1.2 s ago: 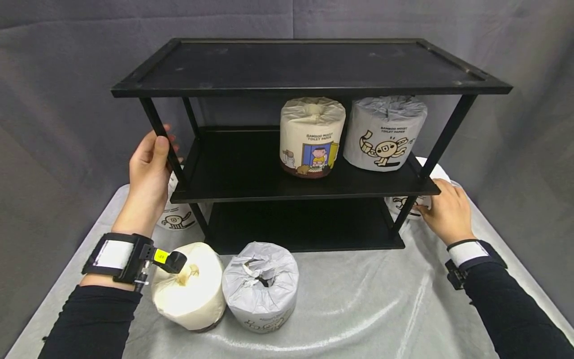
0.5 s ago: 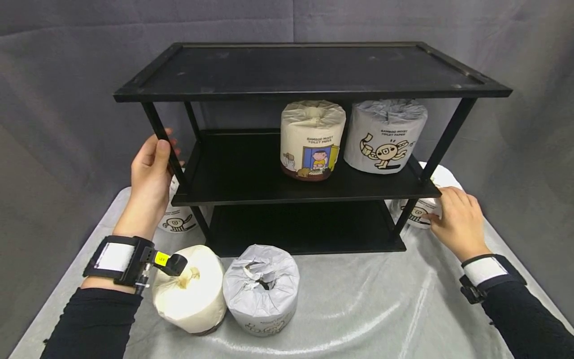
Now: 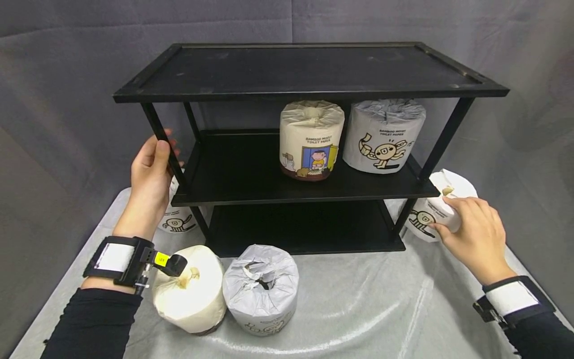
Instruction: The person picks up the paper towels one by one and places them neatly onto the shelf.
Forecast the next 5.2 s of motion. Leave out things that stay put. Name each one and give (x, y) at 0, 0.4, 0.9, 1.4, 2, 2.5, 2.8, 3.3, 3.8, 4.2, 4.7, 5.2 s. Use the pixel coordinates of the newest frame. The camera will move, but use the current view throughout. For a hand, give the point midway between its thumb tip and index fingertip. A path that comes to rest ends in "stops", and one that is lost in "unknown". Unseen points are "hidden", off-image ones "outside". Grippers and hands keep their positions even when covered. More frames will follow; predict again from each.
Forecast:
white-wrapped toilet paper roll with striped cartoon: (439, 204) (447, 215) (449, 223) (446, 237) (428, 246) (403, 248) (383, 248) (360, 240) (339, 225) (324, 206) (316, 187) (300, 182)
right hand: (431, 211) (437, 222) (441, 231) (440, 244) (425, 258) (402, 265) (387, 269) (368, 265) (351, 250) (337, 229) (327, 207) (314, 199)

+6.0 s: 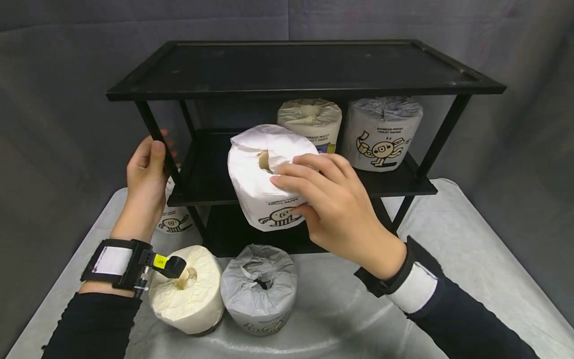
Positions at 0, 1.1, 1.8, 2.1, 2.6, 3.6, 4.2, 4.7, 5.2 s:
white-wrapped toilet paper roll with striped cartoon: (273, 177) (252, 170) (242, 163) (238, 160) (235, 157) (231, 147) (229, 143) stops
right hand: (289, 188) (270, 175) (258, 162) (253, 161) (250, 159) (241, 151) (235, 149) (236, 141) (238, 142)

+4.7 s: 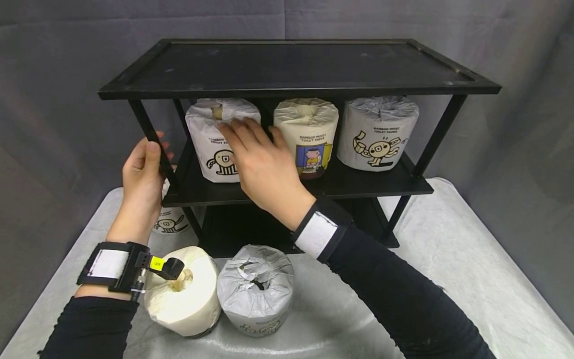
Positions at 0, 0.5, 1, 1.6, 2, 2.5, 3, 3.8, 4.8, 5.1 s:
left hand: (169, 141) (169, 141) (169, 142) (169, 142) (169, 142) (169, 142) (169, 143) (169, 143) (170, 145) (162, 151)
right hand: (232, 141) (234, 141) (248, 158) (294, 158) (334, 154) (387, 149) (429, 157) (446, 180) (396, 194) (395, 196)

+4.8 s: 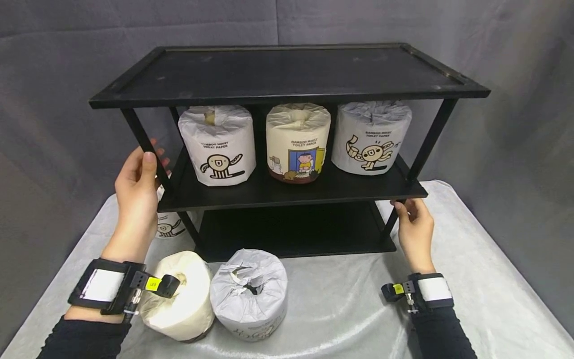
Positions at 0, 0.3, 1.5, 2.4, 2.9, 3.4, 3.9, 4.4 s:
gray-wrapped toilet paper roll: (248, 295) (248, 295) (248, 295) (250, 294) (252, 291) (278, 283) (302, 271) (318, 260)
left hand: (165, 150) (157, 156) (231, 254) (268, 303) (272, 296) (285, 286) (306, 273) (322, 260)

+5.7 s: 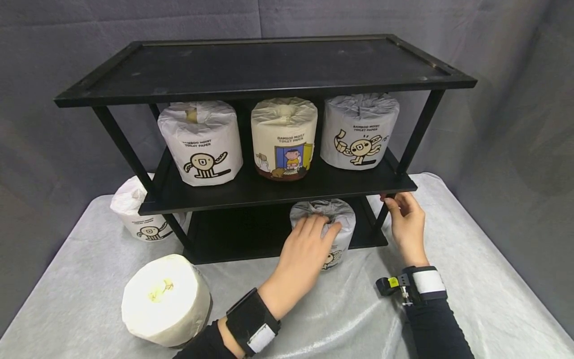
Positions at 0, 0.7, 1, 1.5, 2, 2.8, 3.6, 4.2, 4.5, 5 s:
gray-wrapped toilet paper roll: (323, 234) (325, 228) (328, 225) (331, 219) (333, 215) (339, 212) (344, 213) stops
left hand: (329, 232) (332, 222) (332, 220) (337, 218) (341, 214) (347, 213) (350, 212) (353, 224) (348, 240) (339, 256)

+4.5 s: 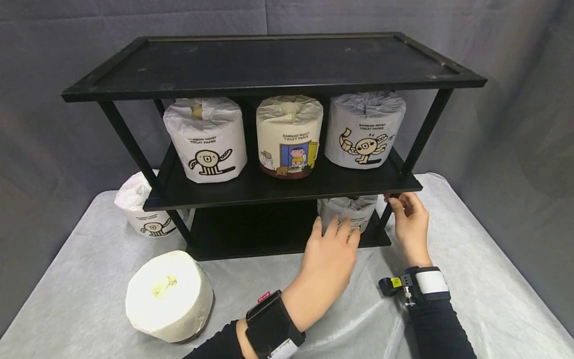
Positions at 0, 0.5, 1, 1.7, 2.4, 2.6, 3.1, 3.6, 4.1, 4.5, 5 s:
cream-wrapped toilet paper roll: (170, 296) (170, 296) (170, 296) (170, 296) (170, 296) (170, 296) (170, 296) (170, 296) (171, 296) (184, 294) (205, 285)
left hand: (351, 239) (342, 255) (320, 278) (279, 309) (215, 313) (192, 306) (173, 306) (165, 306) (172, 304) (188, 302) (211, 292)

